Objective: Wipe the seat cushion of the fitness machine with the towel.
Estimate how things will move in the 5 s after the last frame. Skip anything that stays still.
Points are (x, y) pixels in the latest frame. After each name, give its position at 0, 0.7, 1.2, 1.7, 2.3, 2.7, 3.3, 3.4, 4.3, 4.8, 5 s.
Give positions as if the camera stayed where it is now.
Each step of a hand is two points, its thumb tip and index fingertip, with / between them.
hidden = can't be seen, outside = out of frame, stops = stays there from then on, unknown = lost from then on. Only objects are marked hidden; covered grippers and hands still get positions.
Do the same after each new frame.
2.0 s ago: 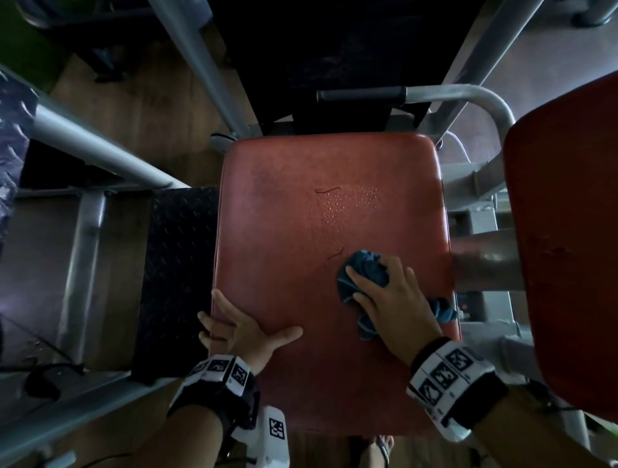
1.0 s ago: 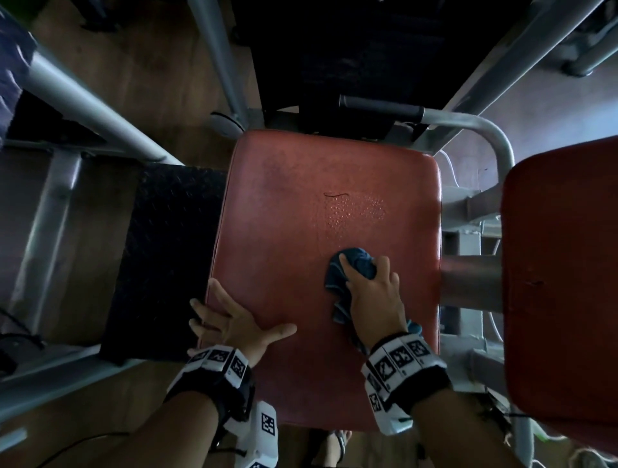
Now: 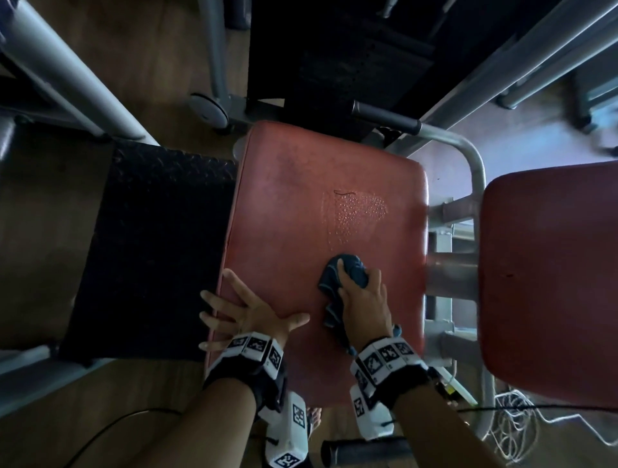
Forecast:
blue towel: (343, 288) (345, 276) (333, 249) (329, 229) (334, 223) (334, 225) (341, 225) (343, 236) (391, 221) (342, 177) (295, 168)
right hand: (344, 288)/(339, 261) (350, 277)/(339, 248) (322, 261)/(329, 227) (326, 228)/(334, 197) (336, 213)/(341, 186) (332, 217)/(336, 189) (343, 215)/(347, 190) (344, 228)/(348, 202) (388, 214)/(399, 189) (335, 164)/(356, 140) (279, 159)/(289, 124)

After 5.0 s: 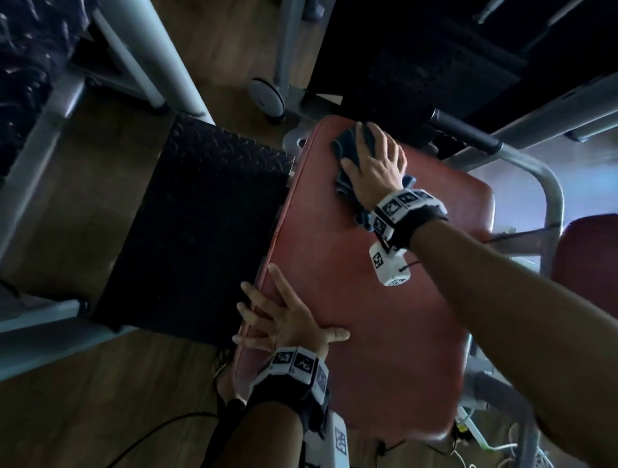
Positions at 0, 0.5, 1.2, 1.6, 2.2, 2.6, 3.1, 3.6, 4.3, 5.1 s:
blue towel: (357, 170) (343, 248) (369, 310) (278, 289) (301, 293) (303, 264) (334, 154) (330, 159) (328, 156) (313, 199)
left hand: (354, 330)/(264, 264) (340, 326)/(268, 267) (243, 357)/(247, 316) (232, 343)/(240, 328) (344, 311)/(284, 260) (350, 272)/(296, 235) (358, 162)/(322, 119) (348, 145)/(321, 111) (342, 146)/(316, 116) (327, 200)/(304, 161)
right hand: (344, 158)/(360, 123) (326, 261)/(318, 221) (350, 294)/(389, 277) (254, 264)/(289, 235) (445, 284)/(484, 297) (439, 285)/(485, 296) (449, 277)/(465, 295) (451, 279)/(477, 292) (450, 281)/(481, 293) (446, 281)/(485, 292)

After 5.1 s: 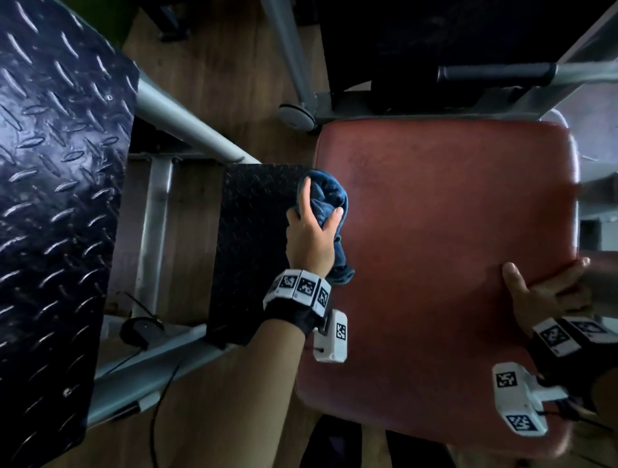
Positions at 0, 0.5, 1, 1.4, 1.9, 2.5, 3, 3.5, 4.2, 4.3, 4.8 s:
blue towel: (326, 212) (324, 220) (320, 229) (315, 247) (316, 242) (313, 269) (311, 300) (311, 322) (310, 364) (309, 370) (311, 363)
left hand: (340, 209)/(308, 179) (334, 216)/(303, 196) (326, 234)/(299, 207) (320, 242)/(295, 221) (319, 245)/(295, 222) (317, 277)/(293, 251) (312, 305)/(289, 281) (313, 321)/(286, 303) (316, 367)/(283, 349) (318, 373)/(282, 355) (315, 360)/(285, 349)
right hand: (511, 262)/(588, 263) (511, 263)/(589, 262) (509, 264)/(586, 261) (507, 261)/(586, 262) (510, 263)/(588, 262) (512, 263)/(593, 262) (493, 267)/(590, 262) (484, 271)/(592, 261) (483, 273)/(572, 249) (487, 261)/(554, 247) (485, 262)/(547, 254)

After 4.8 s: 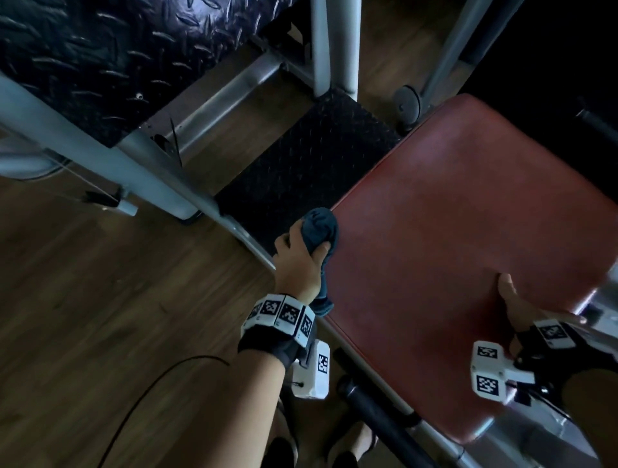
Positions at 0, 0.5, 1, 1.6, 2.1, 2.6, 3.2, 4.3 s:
blue towel: (319, 246) (318, 286) (309, 264) (311, 256) (327, 275) (367, 201) (372, 201) (366, 206)
left hand: (327, 242)/(304, 223) (322, 274)/(291, 281) (308, 251)/(274, 254) (316, 234)/(277, 248) (341, 253)/(283, 266) (431, 228)/(389, 181) (430, 232)/(389, 181) (420, 238)/(405, 182)
right hand: (495, 284)/(535, 323) (494, 284)/(515, 335) (491, 271)/(509, 334) (500, 268)/(500, 326) (506, 268)/(555, 304) (513, 263)/(563, 316) (514, 271)/(579, 322) (488, 327)/(569, 330)

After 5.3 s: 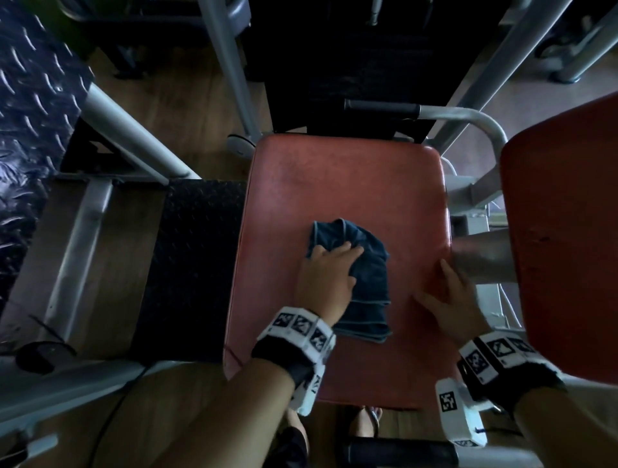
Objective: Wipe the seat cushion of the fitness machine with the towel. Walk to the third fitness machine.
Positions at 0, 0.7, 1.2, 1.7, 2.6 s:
blue towel: (351, 278) (376, 270) (418, 297) hidden hidden
left hand: (353, 274)/(361, 241) (281, 306)/(258, 257) (271, 301)/(257, 263) unknown
right hand: (418, 294)/(442, 257) (358, 294)/(377, 242) (420, 312)/(431, 286) unknown

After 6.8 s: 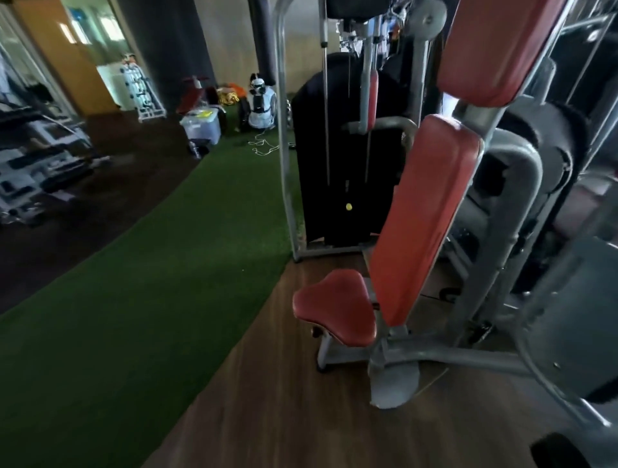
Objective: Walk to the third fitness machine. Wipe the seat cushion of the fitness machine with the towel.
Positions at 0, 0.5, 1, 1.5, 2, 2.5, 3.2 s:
blue towel: hidden hidden (367, 345) (359, 323) (361, 309) (359, 312) (354, 302)

